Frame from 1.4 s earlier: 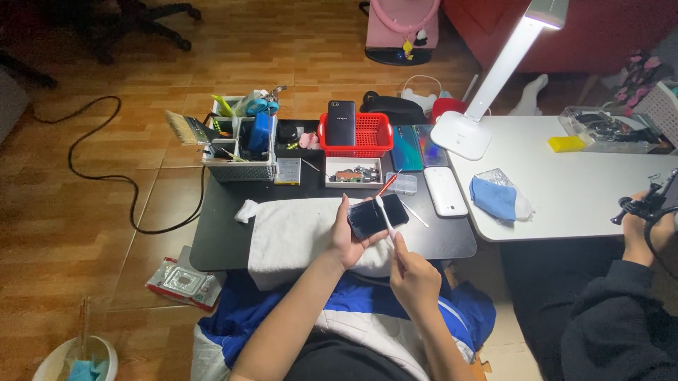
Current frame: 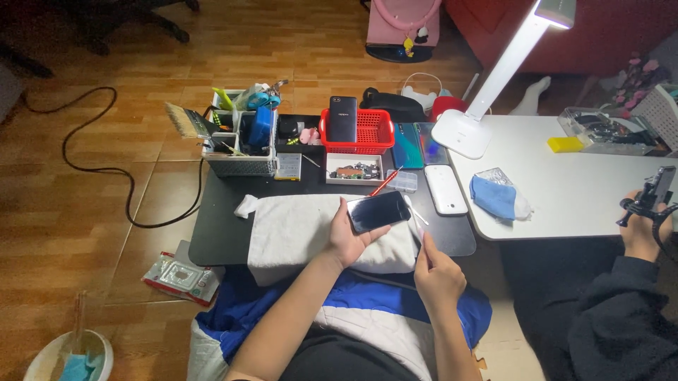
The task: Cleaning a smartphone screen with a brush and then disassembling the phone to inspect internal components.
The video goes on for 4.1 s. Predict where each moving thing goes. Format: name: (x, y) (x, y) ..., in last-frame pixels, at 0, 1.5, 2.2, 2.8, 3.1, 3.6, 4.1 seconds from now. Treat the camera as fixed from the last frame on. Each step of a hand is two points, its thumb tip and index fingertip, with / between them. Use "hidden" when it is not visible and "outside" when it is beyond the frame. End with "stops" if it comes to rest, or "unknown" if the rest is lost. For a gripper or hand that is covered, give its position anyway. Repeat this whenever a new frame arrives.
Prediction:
white and pink toothbrush: (417, 224) (416, 232) (373, 244) (425, 238) (416, 239) (378, 249) (374, 248)
right hand: (426, 252)/(423, 234) (425, 263)/(423, 244) (391, 281)/(384, 258) (434, 268)/(433, 249) (424, 272)/(425, 250) (396, 286)/(389, 263) (392, 282)/(386, 262)

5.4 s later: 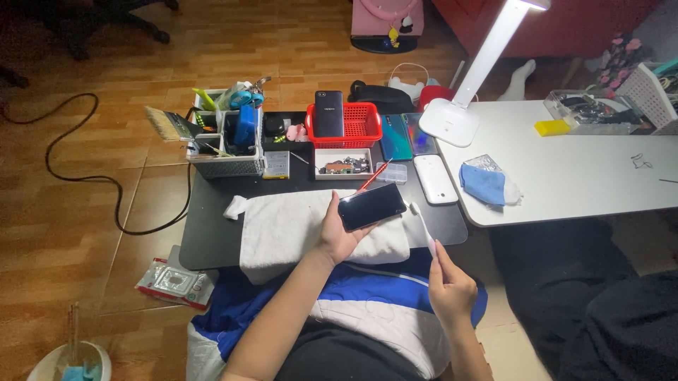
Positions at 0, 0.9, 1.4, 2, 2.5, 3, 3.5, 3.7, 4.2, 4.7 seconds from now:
black smartphone with open back: (372, 206) (373, 208) (372, 208) (371, 208) (373, 208) (370, 208) (369, 206) (371, 206) (370, 205) (341, 198)
white and pink toothbrush: (426, 230) (412, 211) (391, 213) (372, 215) (410, 210) (364, 224) (409, 208) (424, 200) (445, 207) (363, 181)
left hand: (334, 190)/(368, 196) (332, 195)/(360, 195) (334, 191)/(365, 191) (319, 192)/(359, 192) (334, 193)/(363, 194) (325, 193)/(359, 193) (327, 191)/(361, 192) (328, 191)/(360, 193) (324, 189)/(359, 187) (309, 165)/(343, 177)
right hand: (436, 262)/(437, 245) (421, 235)/(421, 220) (401, 242)/(400, 223) (388, 251)/(385, 231) (419, 237)/(419, 221) (377, 248)/(371, 226) (419, 234)/(418, 216) (432, 230)/(433, 211) (441, 229)/(424, 229) (352, 228)/(369, 196)

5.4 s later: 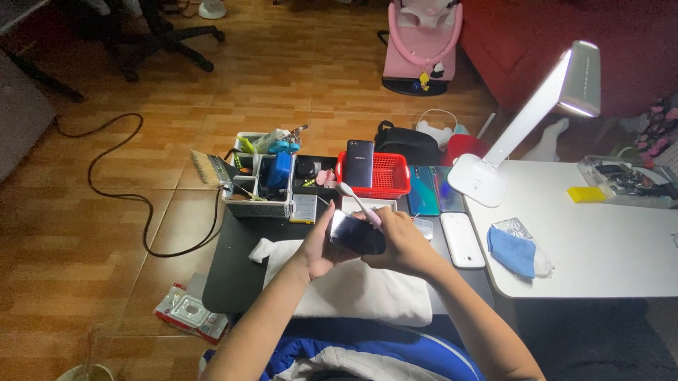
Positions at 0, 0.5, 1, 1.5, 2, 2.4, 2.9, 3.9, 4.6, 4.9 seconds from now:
black smartphone with open back: (357, 234) (355, 221) (374, 244) (390, 266) (393, 265) (403, 266) (390, 274) (356, 281) (352, 278) (354, 274)
white and pink toothbrush: (364, 207) (393, 203) (430, 221) (483, 258) (495, 281) (479, 283) (480, 293) (429, 249) (428, 247) (433, 241)
left hand: (333, 197)/(366, 215) (364, 269)/(343, 220) (364, 279)/(354, 234) (368, 293)/(368, 252) (377, 294)/(374, 253) (388, 295)/(384, 252) (375, 298)/(372, 258) (339, 301)/(336, 264) (335, 296)/(337, 256) (340, 293)/(336, 251)
right hand: (364, 264)/(373, 223) (354, 245)/(375, 224) (377, 272)/(402, 238) (452, 258)/(459, 265) (472, 279)/(459, 263) (474, 285)/(454, 291) (460, 293)/(451, 272) (414, 272)/(403, 258) (417, 267)/(407, 256) (423, 259)/(413, 266)

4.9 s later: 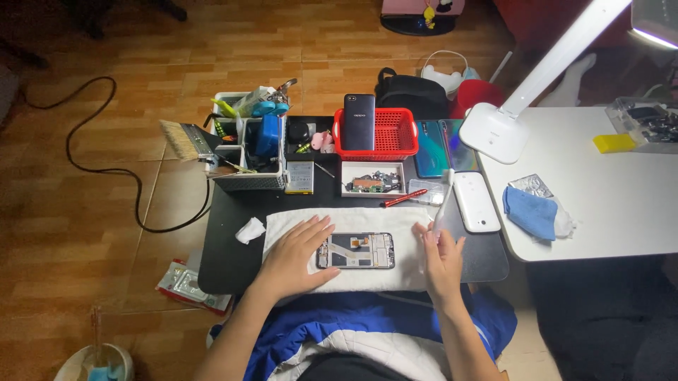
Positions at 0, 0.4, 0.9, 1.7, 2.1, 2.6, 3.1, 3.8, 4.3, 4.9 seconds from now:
white and pink toothbrush: (441, 210) (368, 150) (325, 168) stops
copper and green phone circuit board: (367, 184) hidden hidden (361, 184) (363, 187) (364, 186) (373, 170) (379, 158) (384, 169) (398, 169)
left hand: (340, 273)/(334, 227) (338, 278)/(330, 232) (334, 282)/(327, 237) (334, 282)/(320, 240) stops
right hand: (430, 231)/(419, 237) (338, 176)/(344, 166) (313, 194)/(318, 181) (367, 187)/(366, 182) (360, 193)/(366, 180) (364, 188)/(367, 185) (375, 170)/(373, 163) (380, 169)/(393, 143) (384, 160)/(388, 151) (396, 155)/(392, 148)

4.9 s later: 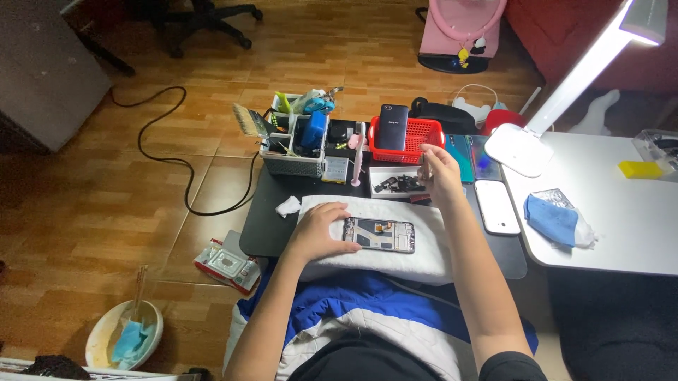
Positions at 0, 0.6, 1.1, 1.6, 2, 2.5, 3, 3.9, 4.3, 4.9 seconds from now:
copper and green phone circuit board: (426, 166) (429, 167) (428, 167) (428, 169) (429, 168) (445, 160) (437, 220) (434, 220) (429, 224) (421, 227)
right hand: (426, 150)/(422, 145) (428, 154)/(428, 141) (429, 154)/(427, 140) (430, 161)/(427, 143) (433, 163)/(428, 143) (441, 174)/(451, 131) (420, 239)/(442, 193) (418, 235)/(445, 201) (412, 241)/(432, 205) (410, 248)/(424, 208)

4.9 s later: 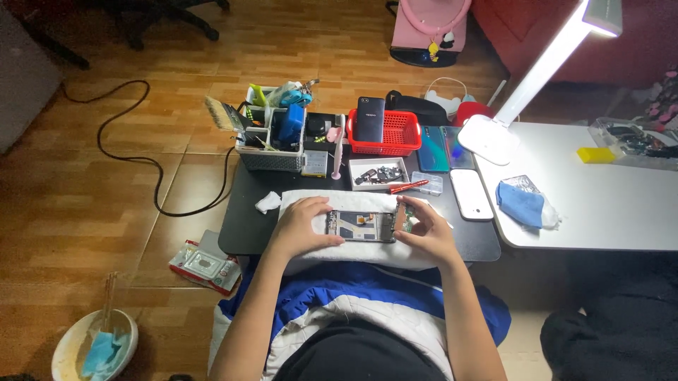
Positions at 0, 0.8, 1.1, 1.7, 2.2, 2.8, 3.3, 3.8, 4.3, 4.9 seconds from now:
copper and green phone circuit board: (403, 218) (386, 225) stops
right hand: (393, 238)/(405, 199) (380, 241)/(385, 202) (379, 241)/(380, 205) (379, 239)/(380, 208) (385, 240)/(379, 211) (385, 234)/(378, 211) (382, 236)/(377, 219) (384, 235)/(380, 228) (386, 232)/(382, 226) (383, 235)/(386, 233)

